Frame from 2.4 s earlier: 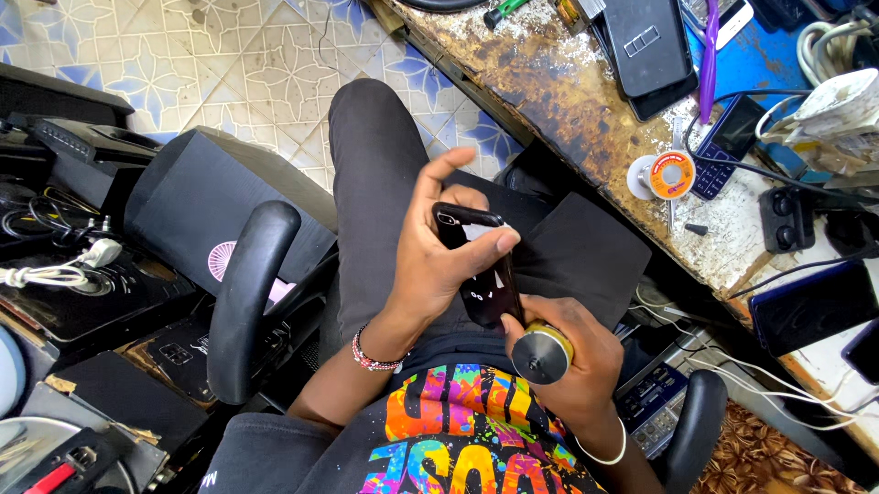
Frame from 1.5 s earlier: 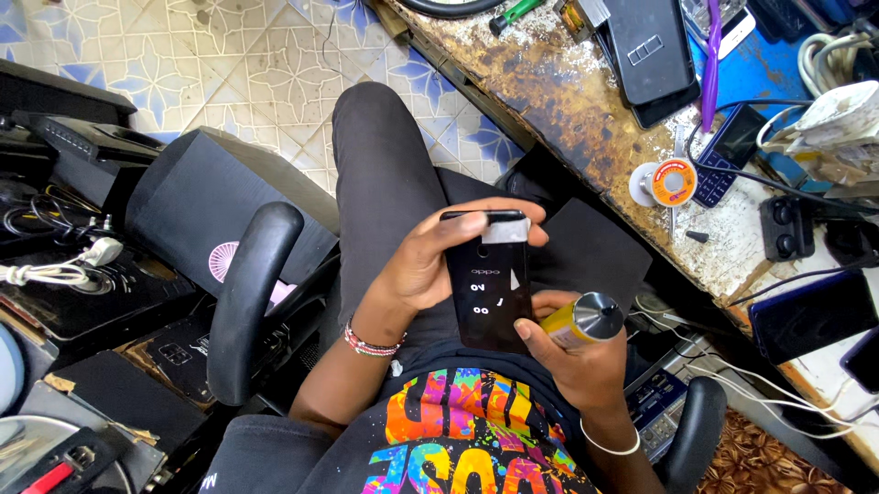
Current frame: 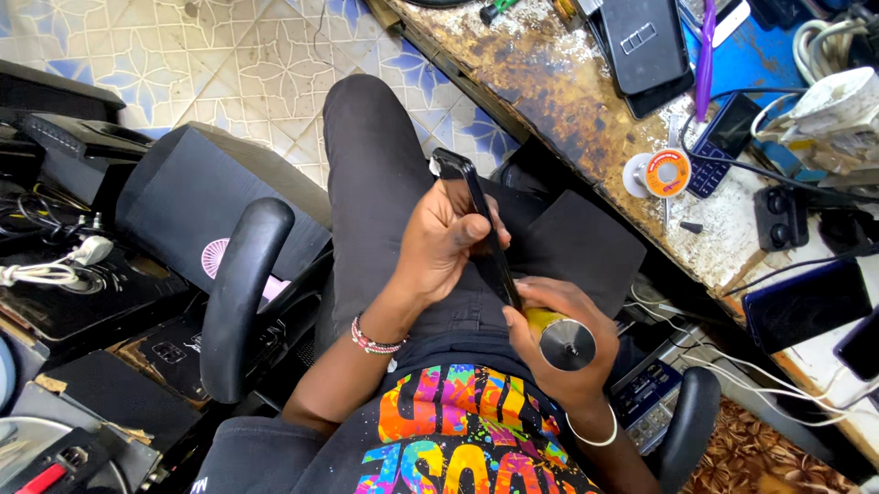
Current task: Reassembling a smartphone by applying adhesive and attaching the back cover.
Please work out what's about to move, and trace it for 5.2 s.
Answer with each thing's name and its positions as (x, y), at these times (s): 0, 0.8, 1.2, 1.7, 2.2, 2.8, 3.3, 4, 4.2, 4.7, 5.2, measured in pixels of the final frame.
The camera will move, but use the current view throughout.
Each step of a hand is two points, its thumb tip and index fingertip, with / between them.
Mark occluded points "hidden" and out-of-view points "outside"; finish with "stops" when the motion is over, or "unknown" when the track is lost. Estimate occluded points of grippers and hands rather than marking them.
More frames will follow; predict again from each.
black smartphone: (481, 231) (498, 317) (501, 321) (499, 321) (481, 303) (484, 307) (484, 309) (485, 310) (486, 317) (491, 318) (494, 323)
yellow and white adhesive tube: (556, 338) (575, 333) (570, 349) (582, 326) (610, 315) (598, 314) (561, 318) (550, 336) (537, 350) (539, 354) (555, 342)
left hand: (484, 225)/(484, 209) (467, 302)/(474, 263) (473, 319)/(483, 274) (491, 274)/(544, 296) (451, 232)/(523, 272) (459, 240)/(530, 289) (456, 255)/(520, 290) (468, 253)/(523, 276) (459, 285)/(480, 259) (473, 315)/(474, 274) (504, 299)/(538, 277)
right hand: (508, 307)/(517, 290) (531, 330)/(539, 296) (530, 338)/(537, 303) (542, 330)/(545, 297) (558, 326)/(566, 291) (548, 327)/(558, 293) (529, 333)/(530, 280) (523, 345)/(521, 287) (519, 347)/(516, 295) (523, 356)/(522, 295) (533, 355)/(538, 298)

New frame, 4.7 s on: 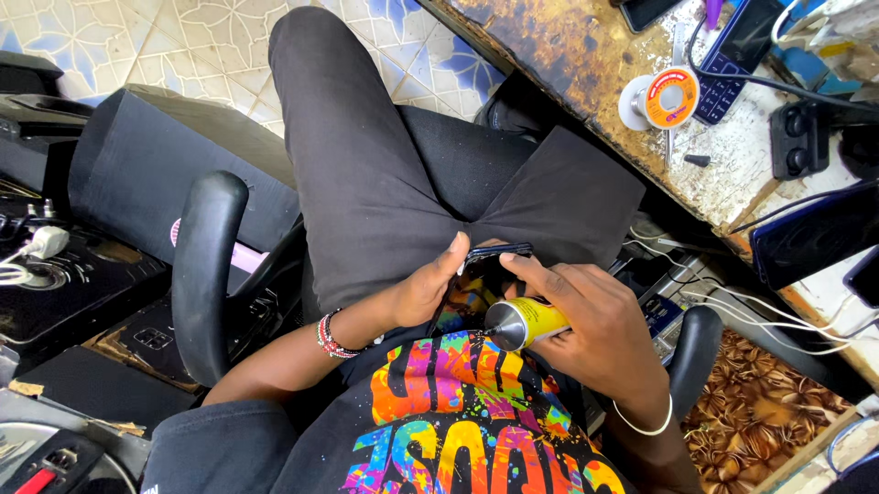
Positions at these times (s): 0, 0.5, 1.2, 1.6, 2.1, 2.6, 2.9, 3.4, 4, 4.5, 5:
black smartphone: (477, 281) (478, 291) (484, 287) (463, 273) (481, 250) (482, 280) (482, 278) (484, 273) (486, 268) (479, 277) (484, 284)
yellow and white adhesive tube: (527, 321) (544, 308) (549, 310) (625, 271) (570, 277) (557, 278) (554, 271) (553, 263) (546, 247) (592, 259) (652, 283)
left hand: (459, 276)/(458, 231) (488, 262)/(524, 234) (490, 261)/(532, 261) (426, 201)/(522, 243) (431, 164)/(525, 189) (461, 225)/(510, 236) (464, 221)/(509, 241) (460, 201)/(500, 192) (516, 272)/(481, 195) (497, 284)/(478, 208) (498, 293)/(485, 220)
right hand: (512, 323)/(505, 259) (522, 323)/(524, 261) (520, 326)/(525, 264) (579, 300)/(596, 257) (518, 302)/(530, 259) (510, 284)/(543, 234) (513, 280)/(533, 230) (513, 275)/(526, 218) (511, 275)/(510, 214) (565, 295)/(589, 227) (648, 327)/(699, 277)

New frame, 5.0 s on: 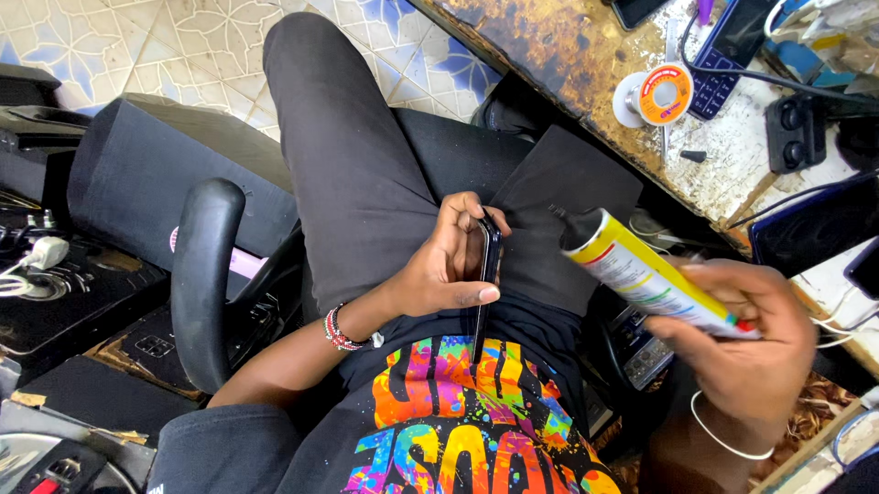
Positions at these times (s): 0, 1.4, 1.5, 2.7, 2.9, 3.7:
black smartphone: (482, 284) (503, 289) (503, 289) (503, 288) (502, 288) (499, 280)
yellow and white adhesive tube: (650, 279) (673, 304) (674, 302) (670, 309) (664, 312) (632, 298)
left hand: (496, 292)/(481, 220) (521, 326)/(506, 246) (522, 326)/(505, 245) (521, 324)/(505, 246) (521, 321)/(505, 242) (500, 267)/(499, 215)
right hand: (647, 323)/(697, 272) (702, 318)/(739, 284) (701, 319)/(739, 282) (699, 325)/(733, 295) (690, 331)/(729, 300) (653, 324)/(693, 301)

